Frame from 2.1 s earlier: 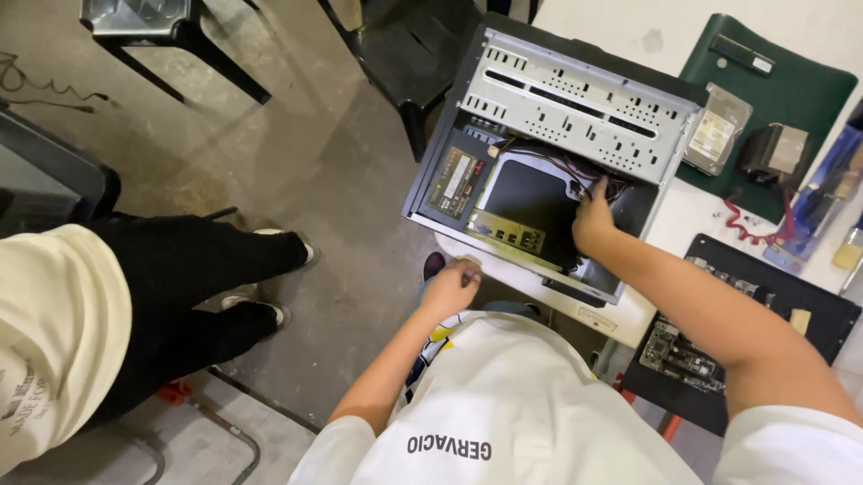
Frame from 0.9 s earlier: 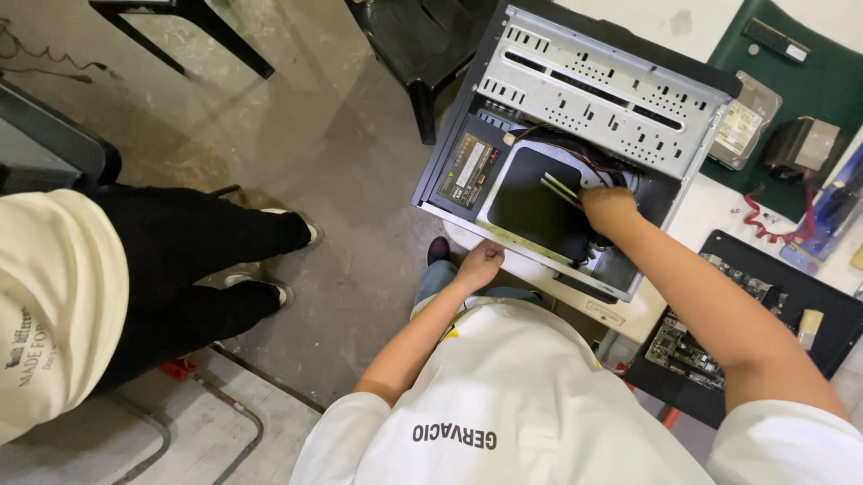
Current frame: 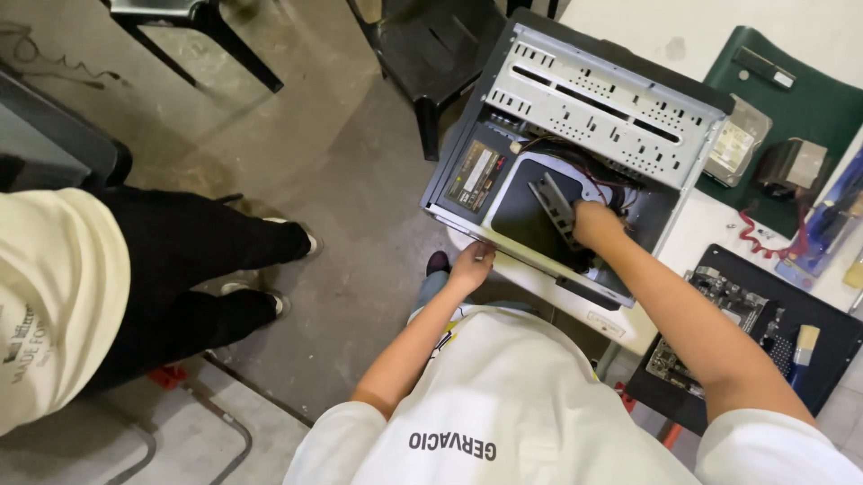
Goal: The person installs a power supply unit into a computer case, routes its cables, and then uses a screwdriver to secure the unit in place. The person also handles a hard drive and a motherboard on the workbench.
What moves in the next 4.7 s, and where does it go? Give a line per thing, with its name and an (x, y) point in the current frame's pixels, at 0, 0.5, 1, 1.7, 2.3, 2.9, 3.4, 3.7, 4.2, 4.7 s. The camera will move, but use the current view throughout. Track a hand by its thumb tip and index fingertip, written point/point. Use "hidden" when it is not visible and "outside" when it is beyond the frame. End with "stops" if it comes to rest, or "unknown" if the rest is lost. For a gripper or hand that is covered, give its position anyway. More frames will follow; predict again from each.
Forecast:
silver metal I/O shield plate: (556, 209) (525, 231) hidden hidden hidden hidden hidden hidden hidden (505, 237)
left hand: (491, 251)/(492, 247) (487, 254)/(489, 249) (485, 249)/(473, 237) (496, 248)/(482, 237) (491, 246)/(460, 228) (471, 241)/(468, 227) (466, 244)/(465, 233) (468, 245)/(465, 232) (482, 252)/(466, 233) (466, 248)/(456, 233)
right hand: (578, 227)/(577, 216) (554, 241)/(550, 235) (531, 253)/(523, 243) (526, 260)/(518, 247) (510, 252)/(506, 238) (495, 257)/(491, 237) (507, 253)/(504, 243) (508, 262)/(501, 247) (510, 262)/(507, 247) (516, 248)/(513, 239)

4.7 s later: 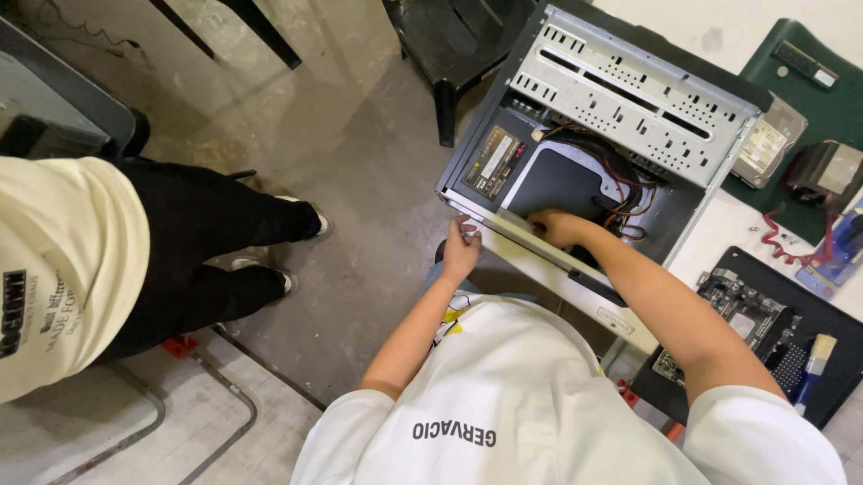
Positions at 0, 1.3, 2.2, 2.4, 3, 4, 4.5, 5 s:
silver metal I/O shield plate: (518, 224) (705, 256) (703, 256) (695, 248) stops
open computer case: (603, 148) (603, 148) (603, 148) (603, 148) (603, 148) (606, 134) stops
left hand: (478, 232)/(468, 218) (707, 335)/(698, 336) (480, 252)/(468, 256) (453, 234)/(454, 227) (472, 207)/(457, 198) (470, 207)/(458, 205) stops
right hand: (529, 235)/(526, 226) (708, 258)/(720, 258) (710, 266)/(722, 271) (750, 228)/(769, 222) (514, 142)/(534, 118) (520, 137)/(528, 119) (518, 138)/(529, 119) (515, 145)/(523, 125)

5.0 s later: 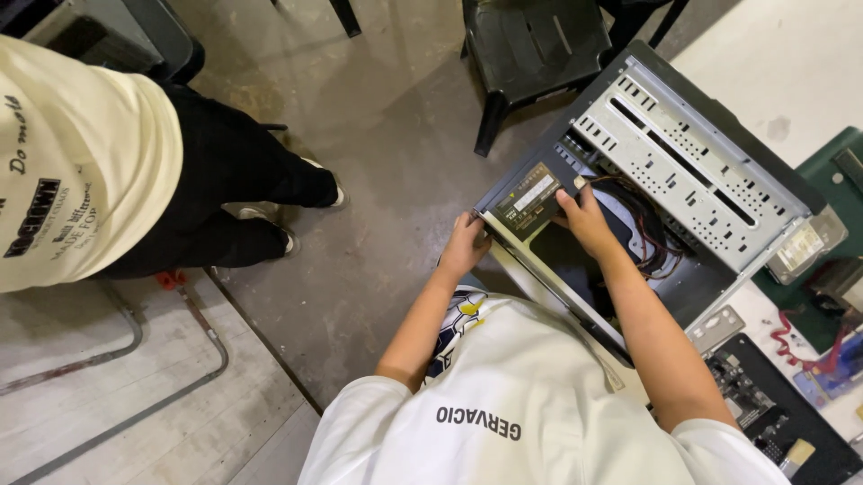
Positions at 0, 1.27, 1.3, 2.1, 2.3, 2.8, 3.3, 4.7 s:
black power supply unit with cables: (529, 201) (537, 185) (537, 183) (538, 182) (538, 180) (542, 186) (535, 187) (553, 208)
left hand: (493, 239)/(486, 229) (499, 226)/(486, 216) (500, 225)/(486, 215) (483, 212)/(486, 207) (472, 209)/(477, 204) (532, 192)/(560, 155) (582, 168)/(576, 152) (615, 185)/(584, 168)
right hand: (558, 190)/(571, 171) (566, 178)/(579, 165) (566, 176)/(580, 164) (578, 167)/(585, 155) (578, 168)/(585, 155) (563, 188)/(603, 176) (510, 241)/(499, 230) (549, 270)/(544, 255)

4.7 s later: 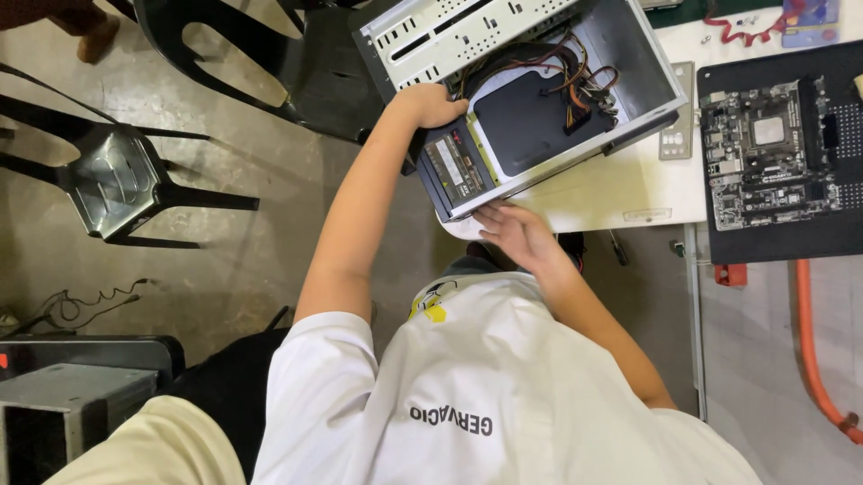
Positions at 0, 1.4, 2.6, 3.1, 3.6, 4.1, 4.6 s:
open computer case: (519, 78) (506, 77) (488, 63) (486, 45) stops
black power supply unit with cables: (456, 164) (468, 180) (474, 161) (490, 156) (511, 136) (517, 128) (518, 133)
left hand: (468, 102)/(440, 116) (461, 122)/(442, 139) (471, 115)/(440, 124) (474, 107)/(452, 102) (481, 121)/(461, 109) (475, 115)/(458, 106) (482, 122)/(466, 107)
right hand: (498, 209)/(485, 202) (511, 197)/(522, 194) (594, 189)/(590, 175) (751, 91)/(750, 85) (744, 19)/(743, 15) (743, 21)/(746, 18) (740, 55)/(731, 66)

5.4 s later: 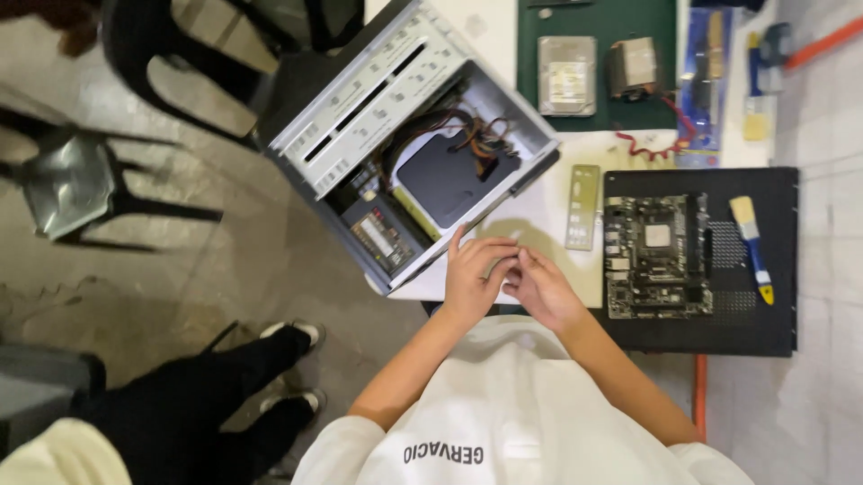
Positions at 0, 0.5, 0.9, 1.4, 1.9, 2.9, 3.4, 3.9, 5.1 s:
black power supply unit with cables: (383, 234) (378, 240) (378, 236) (383, 232) (384, 234) (381, 246) (337, 281) stops
screwdriver with blue-grey handle: (778, 51) (778, 51) (778, 51) (753, 52) (771, 37) (578, 221) (531, 279) (525, 280) (536, 289)
left hand: (515, 259)/(517, 252) (351, 224)/(354, 221) (336, 224)/(339, 205) (342, 212)/(344, 209) (352, 211)/(353, 211) (369, 208)/(371, 210) (401, 282)/(397, 273) (402, 297)/(399, 287) (405, 321)/(396, 317)
right hand: (522, 246)/(510, 251) (622, 193)/(619, 187) (743, 82)/(751, 72) (741, 74)/(776, 57) (760, 60)/(773, 56) (572, 211)/(589, 198) (549, 269)/(579, 236) (542, 267)/(558, 248) (549, 284)/(554, 259)

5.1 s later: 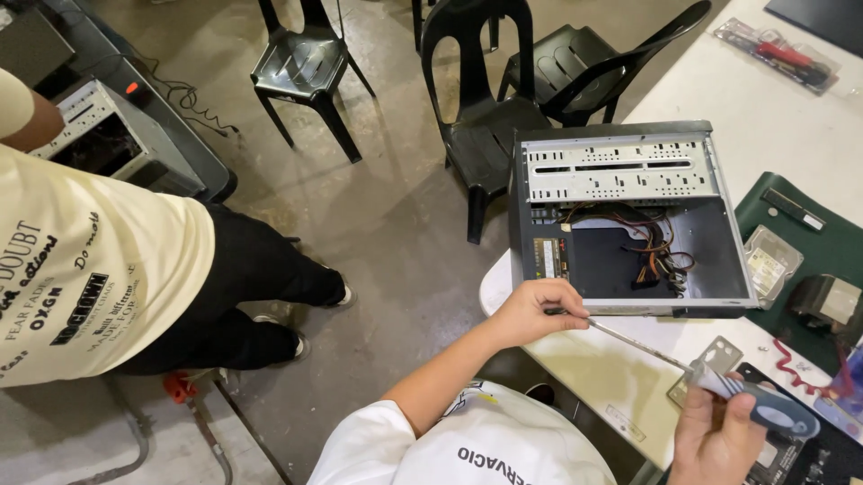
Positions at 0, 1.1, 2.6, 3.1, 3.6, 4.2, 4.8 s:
screwdriver with blue-grey handle: (721, 385) (714, 378) (579, 357) (582, 358) (568, 400) (536, 407) (533, 406)
left hand: (585, 326)/(582, 317) (579, 306)/(578, 303) (546, 253)/(556, 259) (542, 240)/(566, 237) (563, 224)/(545, 208) (580, 243)/(549, 225) (572, 245)/(559, 242)
right hand: (731, 390)/(733, 377) (729, 392)/(732, 375) (580, 384)/(581, 364) (581, 387)/(587, 367) (564, 422)/(578, 406) (528, 425)/(543, 412) (525, 424)/(539, 413)

